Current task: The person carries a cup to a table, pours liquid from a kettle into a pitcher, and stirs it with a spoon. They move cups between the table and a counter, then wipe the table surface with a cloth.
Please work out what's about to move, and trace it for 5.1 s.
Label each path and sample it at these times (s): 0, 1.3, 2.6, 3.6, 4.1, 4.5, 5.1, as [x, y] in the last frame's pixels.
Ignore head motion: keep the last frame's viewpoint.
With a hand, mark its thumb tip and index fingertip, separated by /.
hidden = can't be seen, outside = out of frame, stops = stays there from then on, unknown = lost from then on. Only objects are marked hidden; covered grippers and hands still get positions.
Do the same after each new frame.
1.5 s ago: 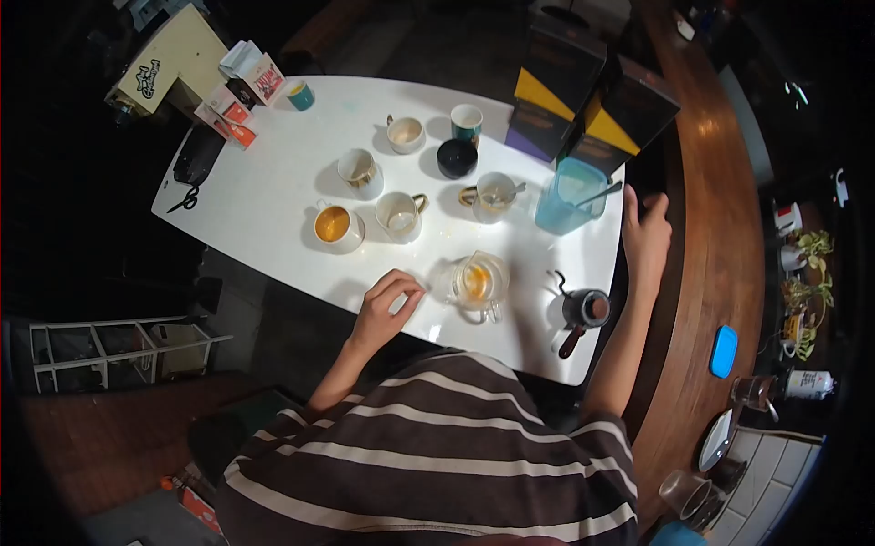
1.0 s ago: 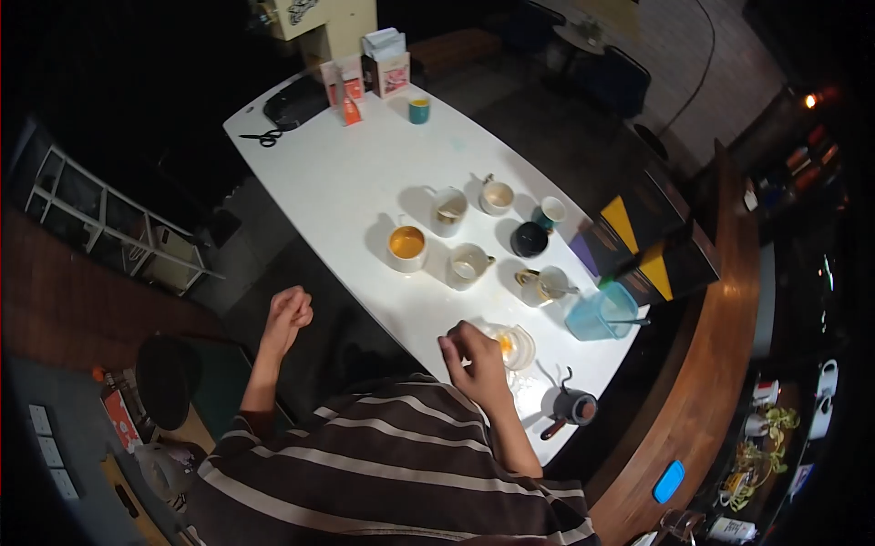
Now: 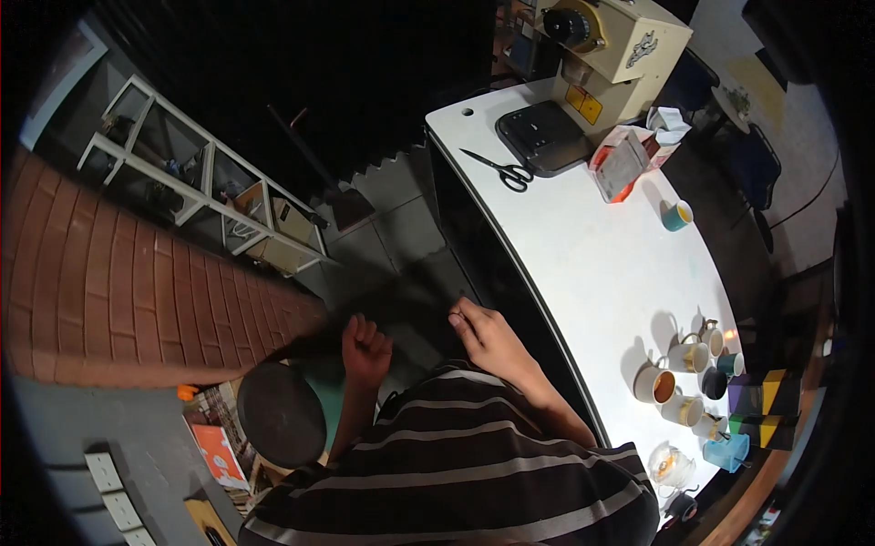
left hand: [347, 315]/[353, 334] [339, 65]/[336, 72] [522, 28]/[509, 30] [579, 33]/[577, 34] [642, 40]/[636, 57] [674, 79]/[674, 87] [733, 149]/[727, 144]
right hand: [454, 317]/[456, 315] [380, 62]/[379, 64] [500, 25]/[496, 30] [569, 27]/[569, 30] [618, 32]/[616, 38] [660, 74]/[656, 74] [704, 154]/[703, 165]

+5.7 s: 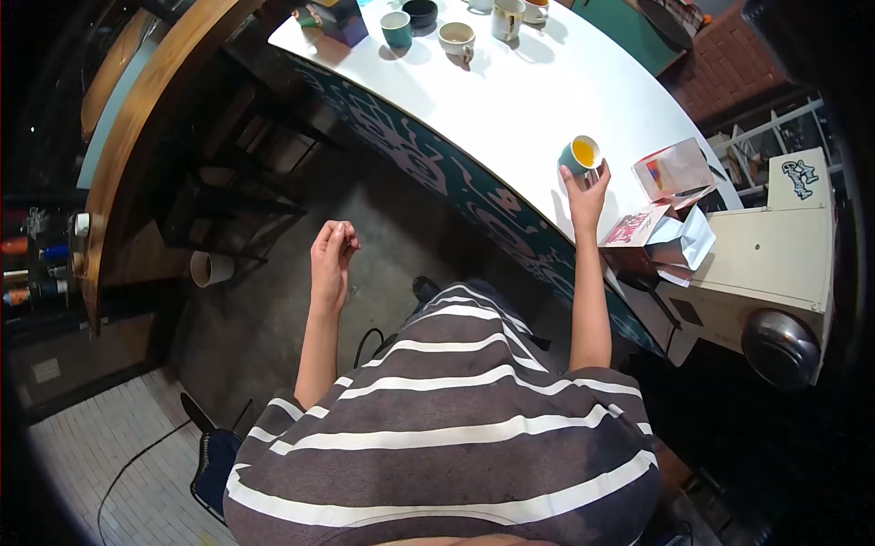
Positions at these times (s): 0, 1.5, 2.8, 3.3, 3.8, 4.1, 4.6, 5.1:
teal paper cup: [580, 156] [349, 181] [93, 280] [78, 243] [76, 250] [82, 295] [130, 404] [185, 487]
left hand: [341, 221]/[346, 233] [250, 267]/[259, 270] [127, 355]/[130, 354] [103, 333]/[106, 332] [100, 336]/[106, 340] [120, 372]/[123, 368] [178, 452]/[180, 453] [233, 515]/[238, 516]
right hand: [564, 164]/[604, 157] [339, 208]/[335, 160] [94, 294]/[86, 278] [76, 257]/[74, 237] [75, 263]/[71, 247] [84, 306]/[78, 296] [135, 410]/[127, 410] [190, 491]/[184, 493]

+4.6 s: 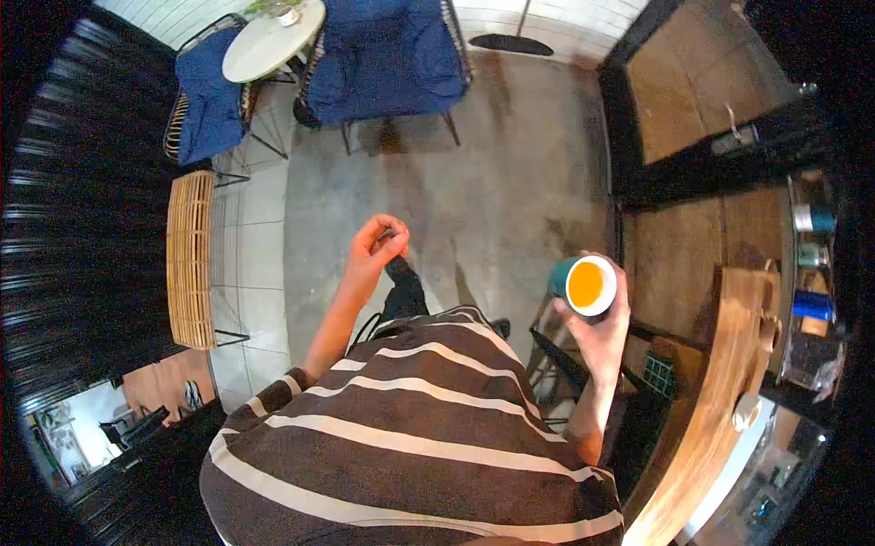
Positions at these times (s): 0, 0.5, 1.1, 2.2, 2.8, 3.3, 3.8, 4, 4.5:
teal paper cup: [584, 284] [343, 100] [279, 13] [257, 26] stops
left hand: [402, 236]/[398, 233] [239, 163]/[236, 169] [207, 74]/[203, 81] [199, 56]/[195, 60] [196, 61]/[193, 65] [201, 55]/[198, 59] [209, 63]/[207, 68] [199, 80]/[198, 85] [171, 181]/[171, 185]
right hand: [557, 299]/[592, 255] [323, 119]/[337, 77] [273, 23]/[273, 4] [253, 31]/[258, 17] [253, 31]/[257, 18] [238, 37]/[243, 27] [230, 41]/[235, 39] [218, 57]/[224, 54] [173, 144]/[180, 140]

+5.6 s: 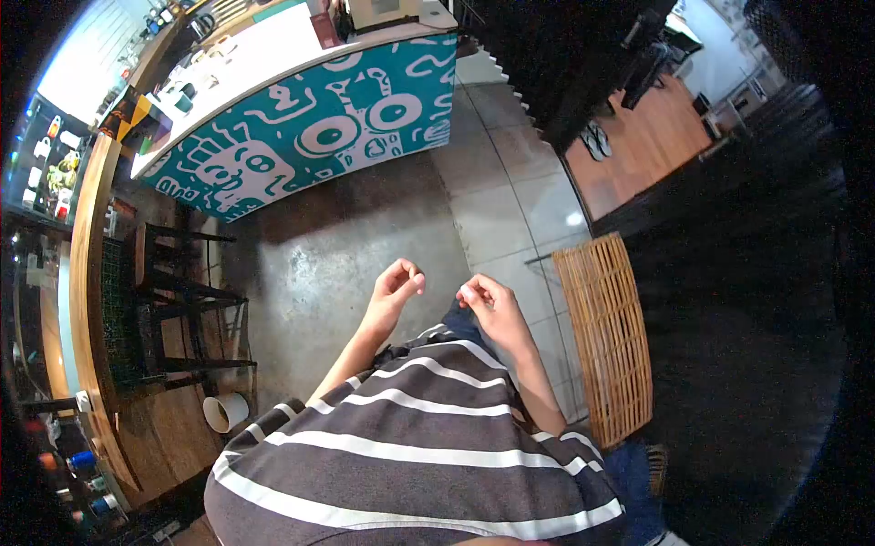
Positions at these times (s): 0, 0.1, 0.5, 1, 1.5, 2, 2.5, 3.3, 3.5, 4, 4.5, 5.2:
left hand: [421, 274]/[415, 277] [438, 234]/[430, 238] [418, 139]/[422, 147] [490, 20]/[489, 29] outside outside outside outside outside outside outside [221, 15]/[224, 16]
right hand: [462, 284]/[466, 294] [484, 239]/[486, 250] [522, 113]/[522, 123] [535, 22]/[534, 29] outside outside outside outside outside outside outside [216, 6]/[221, 8]

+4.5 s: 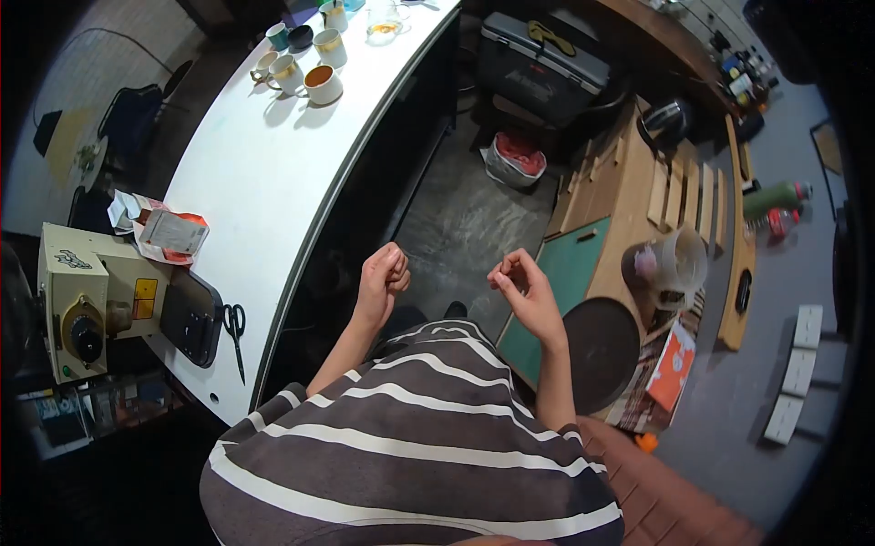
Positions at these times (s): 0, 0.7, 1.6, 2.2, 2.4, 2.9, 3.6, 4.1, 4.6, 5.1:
left hand: [395, 245]/[393, 268] [404, 69]/[402, 78] [392, 25]/[361, 18] stops
right hand: [498, 272]/[504, 270] [472, 55]/[465, 71] outside outside outside outside outside outside outside outside

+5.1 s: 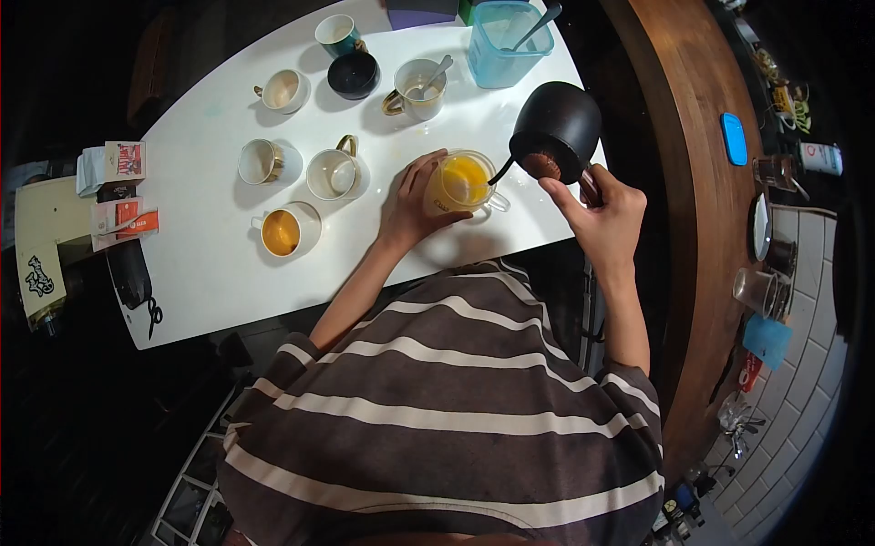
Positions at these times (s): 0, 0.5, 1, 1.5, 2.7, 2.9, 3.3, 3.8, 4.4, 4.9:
black gooseneck kettle: [555, 131] [546, 124] [534, 124] [532, 123] [521, 125] [519, 126] [514, 125] [514, 130] [521, 137] [533, 142]
right hand: [540, 176]/[584, 194] [531, 173]/[578, 186] [522, 177]/[573, 187] [521, 176]/[570, 184] unknown

